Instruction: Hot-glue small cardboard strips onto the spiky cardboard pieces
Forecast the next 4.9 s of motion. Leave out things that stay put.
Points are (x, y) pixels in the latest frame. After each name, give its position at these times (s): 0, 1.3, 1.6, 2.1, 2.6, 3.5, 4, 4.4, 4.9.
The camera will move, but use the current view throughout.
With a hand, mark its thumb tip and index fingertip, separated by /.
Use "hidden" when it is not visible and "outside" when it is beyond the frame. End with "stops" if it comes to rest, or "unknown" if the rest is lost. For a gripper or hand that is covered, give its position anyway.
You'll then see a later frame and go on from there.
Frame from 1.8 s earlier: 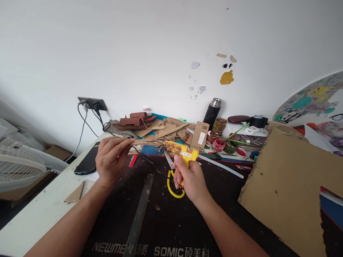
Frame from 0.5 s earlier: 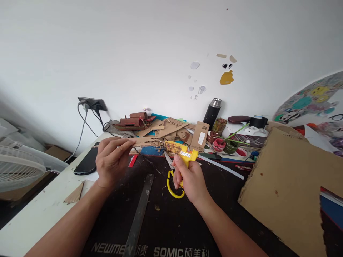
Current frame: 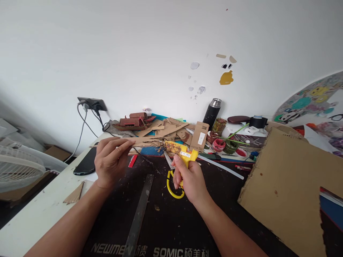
right hand: (175, 152)/(172, 169) (175, 153)/(172, 168) (174, 152)/(172, 168) (175, 153)/(172, 169) (175, 152)/(172, 168) (175, 153)/(174, 170) (173, 154)/(173, 174) (175, 153)/(175, 173) (175, 152)/(177, 174)

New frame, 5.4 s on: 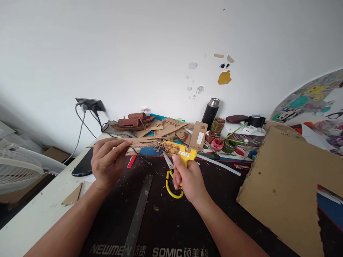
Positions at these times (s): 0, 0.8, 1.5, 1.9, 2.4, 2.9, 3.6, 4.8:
yellow hot glue gun: (181, 152) (180, 152) (179, 153) (180, 152) (180, 152) (180, 152) (180, 152) (150, 181)
right hand: (174, 152)/(175, 175) (174, 152)/(172, 169) (173, 153)/(170, 168) (174, 152)/(170, 167) (173, 153)/(168, 166) (172, 152)/(168, 166) (173, 153)/(168, 166) (155, 186)/(155, 181)

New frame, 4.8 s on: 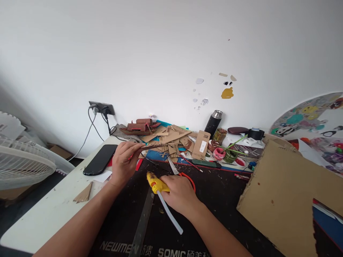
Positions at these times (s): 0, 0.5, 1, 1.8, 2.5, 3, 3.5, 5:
yellow hot glue gun: (156, 184) (151, 189) stops
spiky cardboard piece: (144, 148) (145, 148) (154, 155) (157, 159) (155, 155) (154, 153) (142, 146) (155, 151)
left hand: (141, 148)/(146, 146) (144, 150)/(149, 148) (150, 157)/(157, 155) (152, 159)/(159, 158) (149, 155)/(155, 154) (148, 154)/(154, 153) (136, 144)/(135, 142) (141, 145)/(141, 142)
right hand: (160, 189)/(160, 185) (159, 183)/(158, 180) (176, 163)/(177, 160) (177, 164)/(175, 165) (183, 159)/(182, 166) (182, 160)/(186, 174) (177, 161)/(176, 172) (166, 169)/(169, 174)

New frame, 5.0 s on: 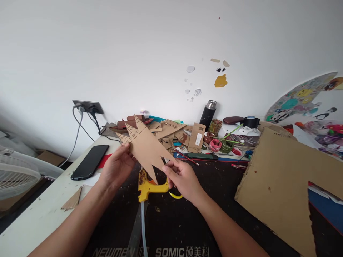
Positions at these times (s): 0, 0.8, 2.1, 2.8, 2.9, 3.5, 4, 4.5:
spiky cardboard piece: (146, 148) (153, 137) (172, 153) (172, 152) stops
left hand: (132, 144)/(131, 140) (143, 151)/(140, 150) (142, 149)/(139, 160) (141, 150)/(136, 161) (141, 150)/(137, 161) (141, 150)/(137, 161) (140, 149)/(136, 160) (140, 150)/(141, 151)
right hand: (160, 167)/(164, 171) (163, 163)/(158, 168) (173, 155)/(179, 167) (173, 155)/(177, 164) (173, 154)/(178, 165) (173, 155)/(179, 170) (174, 154)/(182, 172) (175, 153)/(183, 172)

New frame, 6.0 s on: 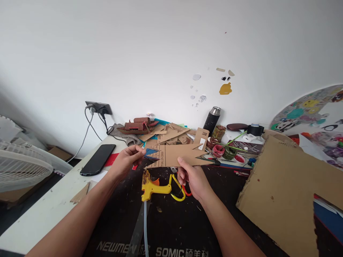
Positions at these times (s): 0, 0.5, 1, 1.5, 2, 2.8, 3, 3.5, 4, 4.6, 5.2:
spiky cardboard piece: (177, 155) (177, 155) (177, 155) (178, 155) (181, 152) (180, 154) (180, 153) (172, 158) (154, 137) (174, 149) (176, 150)
left hand: (147, 151)/(142, 155) (144, 146)/(140, 159) (149, 150)/(149, 164) (154, 154)/(150, 166) (152, 153)/(153, 160) (154, 156)/(149, 166) (150, 151)/(147, 161) (156, 160)/(158, 150) (144, 148)/(142, 148) (154, 158)/(157, 154) (139, 147)/(158, 151)
right hand: (178, 156)/(184, 175) (177, 156)/(184, 175) (177, 157)/(184, 176) (176, 156)/(180, 177) (180, 153)/(184, 175) (178, 155)/(181, 177) (179, 154)/(184, 175) (174, 160)/(177, 174) (179, 155)/(174, 168) (180, 154)/(182, 172) (187, 151)/(191, 163)

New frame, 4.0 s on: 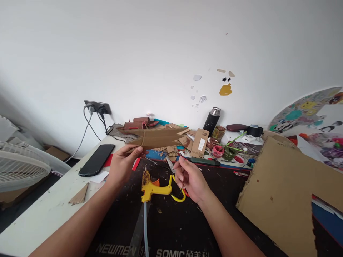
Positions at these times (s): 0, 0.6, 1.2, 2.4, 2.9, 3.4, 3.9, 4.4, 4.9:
spiky cardboard piece: (154, 137) (175, 150) (177, 150) (175, 156) (174, 156) (174, 155) (162, 168) (141, 138) (142, 138)
left hand: (145, 148)/(142, 148) (155, 159)/(157, 155) (140, 147)/(159, 151) (151, 152)/(145, 164) (149, 152)/(143, 162) (143, 146)/(142, 149) (155, 169)/(157, 160) (137, 142)/(134, 144) (138, 142)/(136, 147)
right hand: (180, 156)/(175, 169) (181, 154)/(182, 172) (188, 152)/(191, 164) (183, 155)/(188, 171) (182, 155)/(186, 170) (183, 155)/(191, 171) (175, 161)/(171, 172) (147, 199)/(152, 186) (152, 194)/(151, 186)

